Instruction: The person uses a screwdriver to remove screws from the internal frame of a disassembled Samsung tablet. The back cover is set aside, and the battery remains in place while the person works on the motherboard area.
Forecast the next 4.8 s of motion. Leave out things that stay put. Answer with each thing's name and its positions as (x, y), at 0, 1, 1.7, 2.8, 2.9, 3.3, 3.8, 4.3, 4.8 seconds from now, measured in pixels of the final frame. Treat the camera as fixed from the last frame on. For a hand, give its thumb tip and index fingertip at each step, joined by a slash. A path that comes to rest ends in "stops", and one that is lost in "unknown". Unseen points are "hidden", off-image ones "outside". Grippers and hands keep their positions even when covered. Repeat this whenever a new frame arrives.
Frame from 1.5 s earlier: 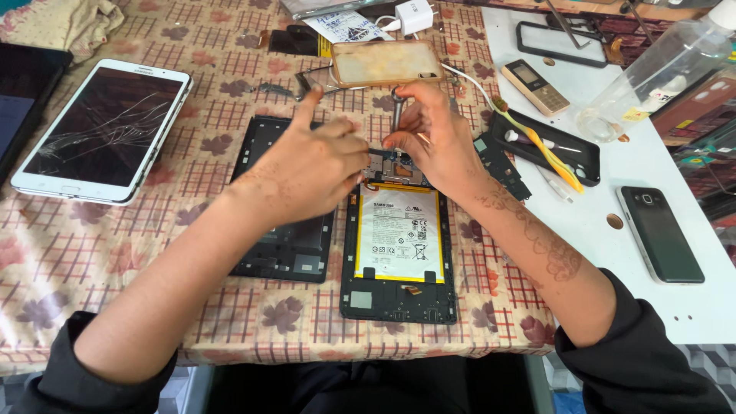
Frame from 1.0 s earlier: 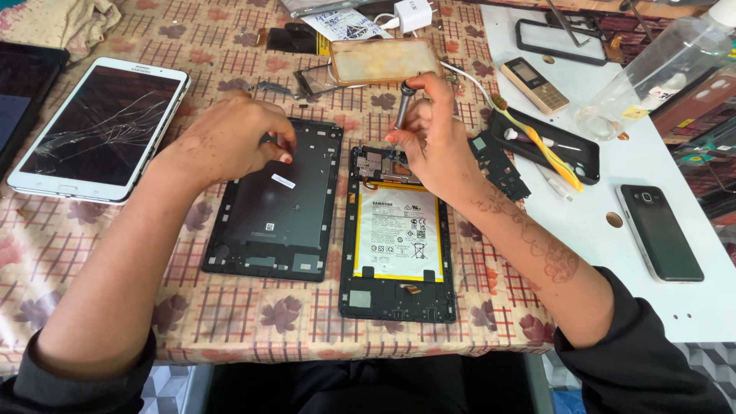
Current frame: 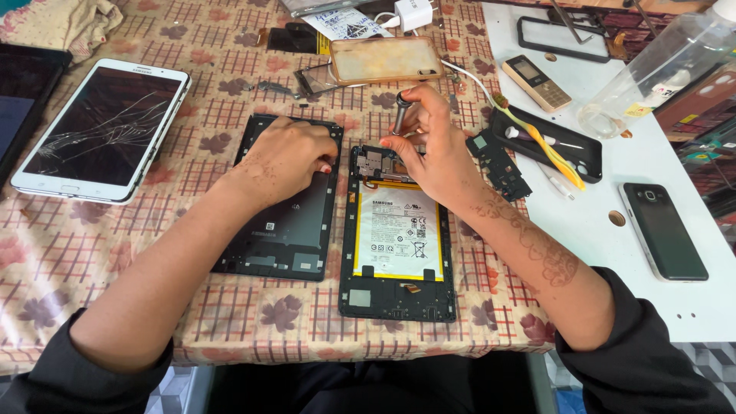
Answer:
silver precision screwdriver: (399, 121) (429, 120) (399, 154) (430, 119) (432, 118) (417, 120) (413, 122) (417, 119) (421, 118)
left hand: (323, 167)/(328, 160) (376, 210)/(380, 201) (362, 207)/(359, 178) (352, 196)/(347, 175) (352, 196)/(347, 176) (352, 197)/(347, 177) (356, 196)/(361, 177) (355, 195)/(368, 175) (348, 195)/(360, 177)
right hand: (385, 141)/(409, 93) (425, 126)/(451, 76) (398, 167)/(415, 110) (428, 127)/(453, 77) (430, 127)/(454, 77) (415, 127)/(447, 83) (412, 130)/(444, 84) (411, 129)/(447, 79) (414, 126)/(456, 79)

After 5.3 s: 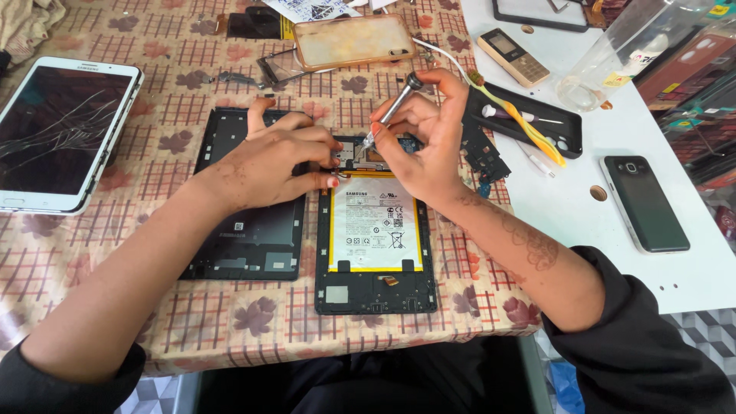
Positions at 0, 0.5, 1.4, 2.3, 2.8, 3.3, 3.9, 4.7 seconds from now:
silver precision screwdriver: (390, 112) (380, 119) (373, 120) (381, 112) (380, 114) (378, 117) (391, 108) (378, 118)
left hand: (331, 187)/(326, 172) (339, 203)/(331, 173) (338, 202)/(334, 165) (331, 206)/(348, 170) (331, 207)/(344, 177) (329, 207)/(341, 181) (330, 203)/(342, 169) (331, 206)/(333, 173)
right hand: (377, 127)/(418, 78) (369, 136)/(406, 86) (363, 139)/(396, 87) (370, 124)/(404, 74) (372, 122)/(405, 77) (376, 119)/(406, 80) (382, 116)/(425, 70) (366, 131)/(400, 79)

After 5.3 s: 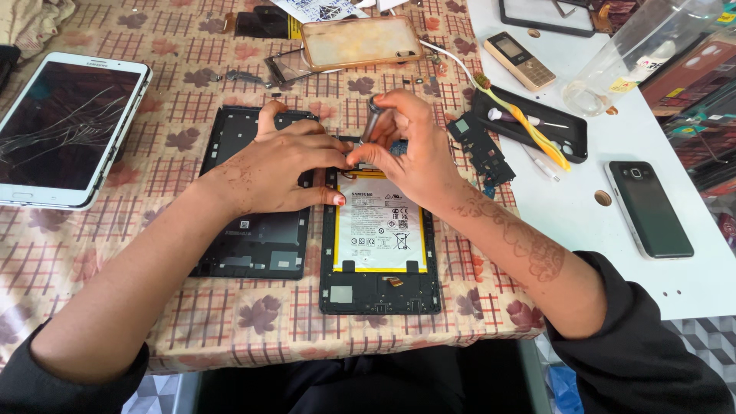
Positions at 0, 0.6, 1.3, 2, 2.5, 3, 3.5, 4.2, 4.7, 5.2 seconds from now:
right hand: (354, 155)/(381, 100) (358, 145)/(372, 97) (361, 153)/(383, 105) (352, 157)/(372, 96) (356, 151)/(384, 94) (357, 145)/(380, 98) (357, 153)/(381, 98) (357, 156)/(375, 114) (366, 135)/(389, 92) (369, 134)/(398, 85)

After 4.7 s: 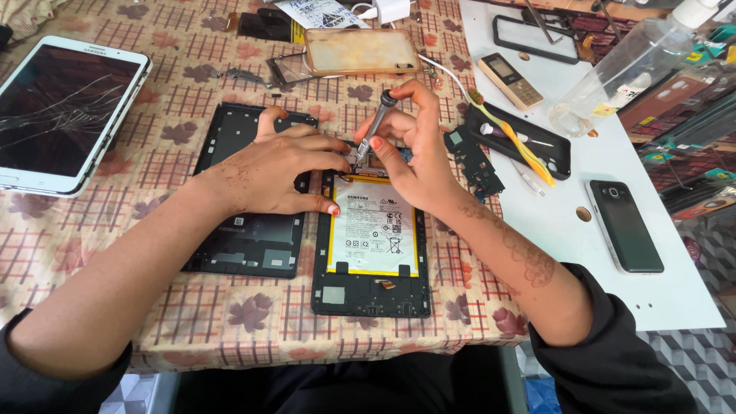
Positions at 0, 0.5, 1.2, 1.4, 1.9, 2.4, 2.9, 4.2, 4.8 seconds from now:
silver precision screwdriver: (374, 127) (379, 122) (379, 144) (381, 144) (381, 144) (395, 127) (404, 121) (414, 112) (409, 119)
right hand: (368, 139)/(394, 99) (371, 139)/(402, 92) (375, 153)/(395, 102) (378, 150)/(397, 101) (379, 149)/(397, 100) (396, 125)/(427, 91) (403, 114)/(441, 97) (409, 108)/(452, 94) (405, 113)/(446, 96)

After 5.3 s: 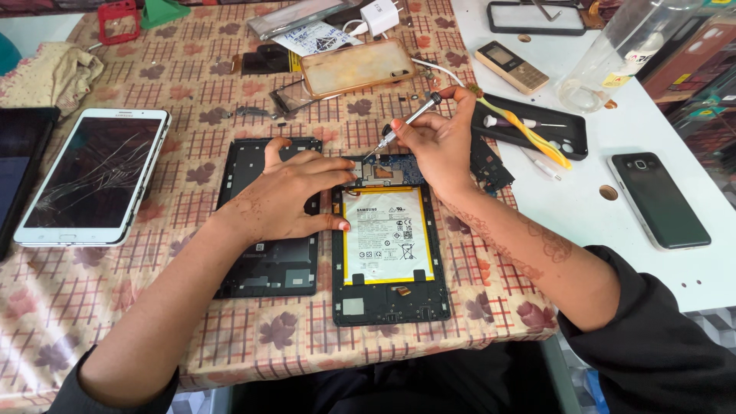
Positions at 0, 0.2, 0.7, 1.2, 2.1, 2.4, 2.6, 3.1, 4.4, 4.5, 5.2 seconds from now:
silver precision screwdriver: (404, 125) (404, 126) (402, 120) (368, 139) (369, 127) (373, 120) (366, 127) (369, 121) (360, 129) (360, 129) (357, 117)
black tablet back cover: (268, 219) (268, 219) (268, 219) (268, 219) (268, 219) (266, 219) (267, 225) (273, 233) (276, 235) stops
left hand: (345, 229)/(349, 180) (346, 229)/(350, 180) (348, 229)/(352, 179) (349, 228)/(353, 180) (316, 234)/(304, 128) (316, 235)/(305, 133) (316, 239)/(304, 137) (321, 250)/(317, 146) (340, 244)/(325, 137) stops
right hand: (398, 122)/(437, 98) (398, 122)/(437, 97) (391, 123)/(430, 92) (365, 151)/(374, 117) (372, 143)/(380, 103) (376, 134)/(383, 90) (362, 148)/(375, 101) (363, 139)/(379, 97) (365, 145)/(369, 109) (363, 145)/(369, 109) (343, 143)/(360, 88)

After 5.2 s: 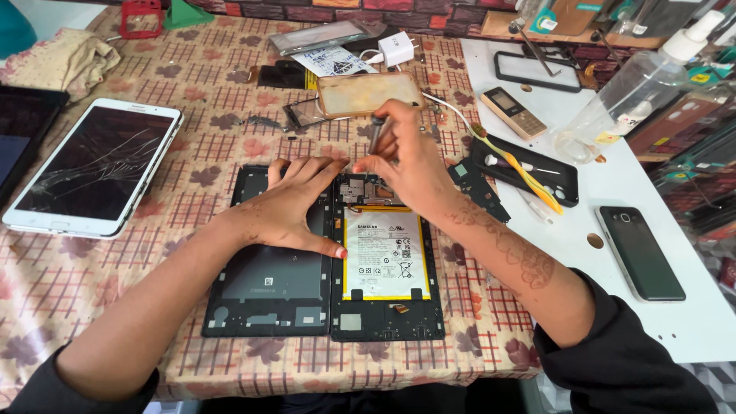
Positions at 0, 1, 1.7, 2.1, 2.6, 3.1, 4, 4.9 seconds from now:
silver precision screwdriver: (374, 139) (380, 133) (373, 135) (360, 161) (348, 172) (347, 171) (375, 142) (385, 138)
left hand: (339, 263)/(339, 159) (322, 197)/(326, 191) (319, 203)/(321, 193) (311, 195)/(309, 183) (318, 200)/(309, 186) (319, 200)/(310, 187) (297, 191)/(334, 184) (296, 190)/(333, 187)
right hand: (357, 162)/(380, 113) (372, 147)/(394, 107) (371, 162)/(382, 105) (345, 178)/(384, 138) (337, 194)/(362, 151) (336, 191)/(364, 147) (360, 159)/(398, 112) (374, 157)/(408, 110)

